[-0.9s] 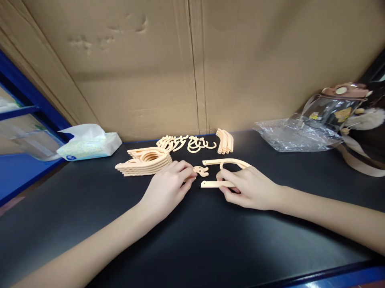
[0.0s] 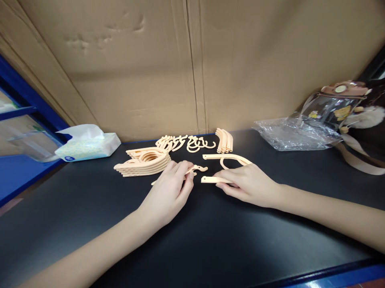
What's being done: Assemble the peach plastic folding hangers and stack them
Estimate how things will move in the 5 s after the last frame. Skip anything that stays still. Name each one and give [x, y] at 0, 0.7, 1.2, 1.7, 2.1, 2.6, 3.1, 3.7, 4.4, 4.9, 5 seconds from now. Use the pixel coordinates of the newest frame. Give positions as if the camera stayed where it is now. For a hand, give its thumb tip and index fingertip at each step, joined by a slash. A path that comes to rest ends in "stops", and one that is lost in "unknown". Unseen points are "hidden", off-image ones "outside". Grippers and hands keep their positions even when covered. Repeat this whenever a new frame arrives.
left hand: [192, 175]/[194, 175] [204, 186]/[196, 191] [204, 188]/[195, 191] [204, 187]/[197, 190] [204, 187]/[195, 191] [204, 187]/[195, 192] [206, 189]/[188, 196] [205, 192]/[193, 196] [204, 193]/[192, 198] stops
right hand: [220, 183]/[216, 182] [221, 185]/[209, 182] [222, 186]/[208, 183] [222, 188]/[211, 184] [224, 189]/[212, 184] [225, 186]/[212, 180] [225, 186]/[213, 182] [222, 194]/[211, 184] [221, 193]/[211, 184] [221, 195]/[210, 188] [221, 195]/[211, 189]

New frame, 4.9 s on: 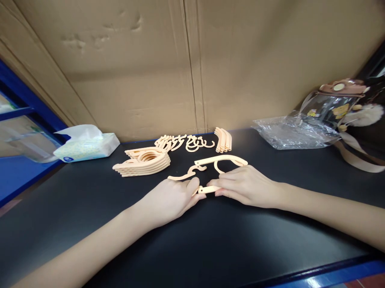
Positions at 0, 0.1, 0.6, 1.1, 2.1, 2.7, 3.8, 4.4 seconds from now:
peach folding hanger body: [226, 168] [226, 168] [226, 169] [226, 168] [220, 171] [219, 171] [223, 170] [224, 169]
peach curved hanger hook piece: [189, 174] [189, 174] [189, 173] [189, 173] [189, 173] [191, 171] [200, 170] [192, 170]
left hand: [203, 194]/[189, 198] [201, 194]/[189, 198] [202, 193]/[190, 196] [202, 194]/[189, 197] [199, 191]/[194, 194] [189, 196]/[190, 199] [203, 193]/[197, 188] [200, 196]/[203, 197]
right hand: [219, 194]/[209, 187] [219, 194]/[210, 188] [218, 192]/[210, 188] [217, 193]/[210, 186] [220, 182]/[218, 178] [225, 165]/[219, 167] [226, 161]/[219, 158] [226, 163]/[221, 162]

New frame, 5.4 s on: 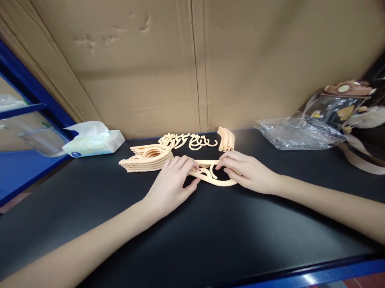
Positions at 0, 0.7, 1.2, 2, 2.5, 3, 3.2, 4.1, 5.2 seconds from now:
peach folding hanger body: [217, 172] [218, 180] [197, 184] [191, 180] [189, 180] [189, 179] [189, 178] [198, 175] [202, 171]
peach curved hanger hook piece: [203, 171] [204, 170] [217, 176] [240, 187] [241, 186] [241, 185] [245, 179] [229, 173] [227, 174]
left hand: [197, 178]/[198, 173] [196, 174]/[199, 170] [193, 178]/[194, 167] [192, 173]/[198, 173] [189, 171]/[195, 172] [184, 168]/[193, 169] [187, 169]/[196, 166] [205, 189]/[203, 189] [206, 185]/[209, 185]
right hand: [228, 169]/[218, 171] [222, 194]/[212, 178] [220, 184]/[209, 164] [227, 170]/[217, 172] [222, 197]/[213, 188] [225, 176]/[223, 171] [227, 172]/[224, 171] [225, 174]/[229, 177] [219, 180]/[228, 184]

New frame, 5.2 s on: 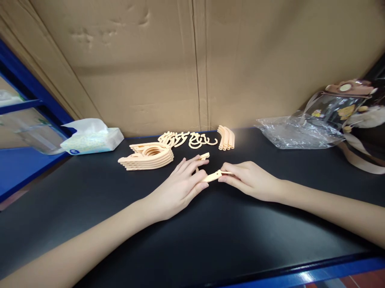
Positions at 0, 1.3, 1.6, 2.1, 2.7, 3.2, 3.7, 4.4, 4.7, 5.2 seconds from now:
peach folding hanger body: [202, 170] [207, 174] [208, 174] [207, 176] [207, 176] [193, 180] [192, 183] [193, 187] [194, 184] [195, 183]
peach curved hanger hook piece: [227, 173] hidden hidden [228, 182] [228, 185] [231, 189] [209, 183] [209, 190] [210, 184] [217, 182]
left hand: [206, 184]/[209, 184] [208, 188]/[211, 190] [209, 188]/[211, 190] [207, 189]/[212, 192] [208, 189]/[210, 192] [197, 179]/[202, 176] [195, 173]/[198, 167] [196, 173]/[199, 171] [198, 174]/[201, 169] [180, 174]/[199, 166]
right hand: [219, 178]/[228, 183] [223, 183]/[231, 180] [223, 183]/[231, 180] [223, 185]/[230, 183] [223, 184]/[230, 183] [231, 190]/[231, 193] [226, 194]/[217, 196] [223, 218]/[219, 202] [230, 200]/[214, 192] [223, 203]/[221, 188]

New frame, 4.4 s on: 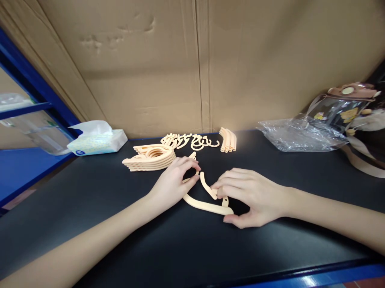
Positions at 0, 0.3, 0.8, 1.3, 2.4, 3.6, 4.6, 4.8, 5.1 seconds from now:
peach folding hanger body: [196, 188] [197, 186] [197, 185] [200, 182] [208, 181] [214, 182] [209, 184] [206, 181] [187, 153]
peach curved hanger hook piece: [212, 191] [213, 186] [219, 184] hidden [214, 180] [217, 174] [214, 175] [212, 172] [194, 144]
left hand: [199, 175]/[201, 173] [201, 175]/[203, 171] [183, 175]/[201, 168] [187, 176]/[203, 167] [194, 173]/[199, 171] [210, 194]/[208, 160] [214, 200]/[214, 172] [210, 197]/[212, 169] [188, 168]/[189, 138]
right hand: [226, 220]/[221, 204] [232, 202]/[216, 193] [225, 205]/[223, 190] [232, 192]/[216, 191] [224, 176]/[222, 176] [222, 186]/[214, 174] [223, 174]/[220, 169] [229, 164]/[222, 164] [225, 174]/[218, 172]

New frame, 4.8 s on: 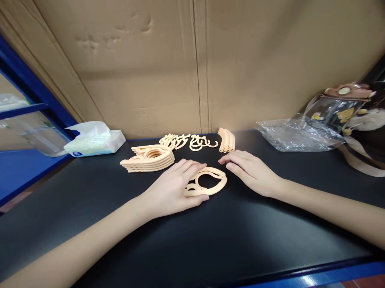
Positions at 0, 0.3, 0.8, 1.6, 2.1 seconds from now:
peach folding hanger body: [205, 182] [185, 154] [147, 150] [150, 152] [150, 152]
peach curved hanger hook piece: [210, 173] [191, 144] hidden hidden hidden
left hand: [208, 198]/[210, 169] [186, 169]/[186, 139] [150, 157]/[150, 135] [143, 161]/[148, 139] [141, 162]/[147, 139]
right hand: [227, 164]/[220, 165] [223, 174]/[216, 172] [222, 184]/[213, 176] stops

